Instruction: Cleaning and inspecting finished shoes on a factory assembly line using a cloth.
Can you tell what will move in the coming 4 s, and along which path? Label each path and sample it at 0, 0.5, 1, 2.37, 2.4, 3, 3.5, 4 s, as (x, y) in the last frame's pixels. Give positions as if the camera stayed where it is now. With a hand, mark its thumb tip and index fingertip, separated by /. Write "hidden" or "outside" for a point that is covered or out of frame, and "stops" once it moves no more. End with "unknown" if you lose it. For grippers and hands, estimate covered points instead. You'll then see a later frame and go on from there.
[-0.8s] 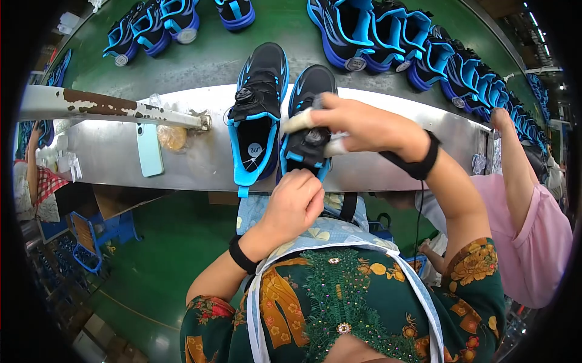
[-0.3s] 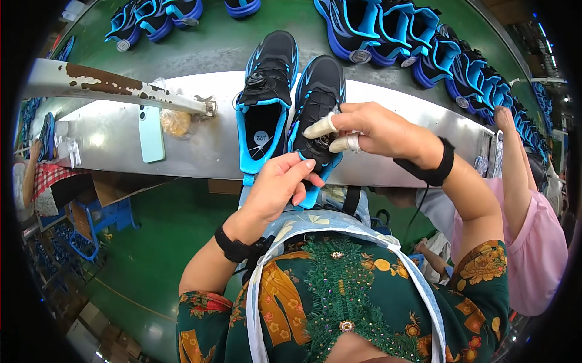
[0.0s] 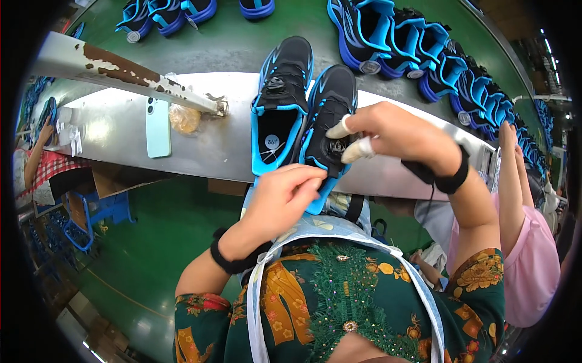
black and blue sneaker with dial: (281, 102) (278, 120) (282, 118) (288, 138) stops
black and blue sneaker with dial: (328, 130) (329, 147) (329, 147) (339, 143) stops
left hand: (315, 180)/(320, 177) (244, 149)/(244, 146) (286, 158)/(282, 156) (295, 164)/(303, 138) (295, 164)/(303, 138) (291, 166)/(305, 144) (301, 163)/(302, 137) (295, 161)/(304, 132)
right hand: (351, 160)/(335, 135) (313, 131)/(274, 122) (297, 138)/(282, 117) (341, 171)/(357, 153) (342, 173)/(359, 156) (341, 174)/(361, 154) (338, 167)/(346, 143) (336, 184)/(345, 159)

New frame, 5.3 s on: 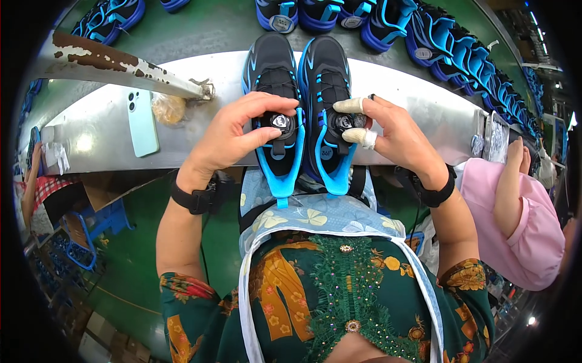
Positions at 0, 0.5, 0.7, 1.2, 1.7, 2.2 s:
black and blue sneaker with dial: (327, 109) (328, 109) (328, 107) (330, 109) (340, 110) (340, 109)
left hand: (276, 136)/(293, 103) (287, 132)/(296, 98) (277, 135)/(297, 103) (325, 138)/(341, 138) (328, 140)/(342, 141) (334, 138)/(347, 142)
right hand: (347, 139)/(341, 108) (348, 137)/(342, 107) (350, 136)/(342, 105) (335, 135)/(331, 114) (354, 140)/(343, 116) (352, 130)/(364, 116)

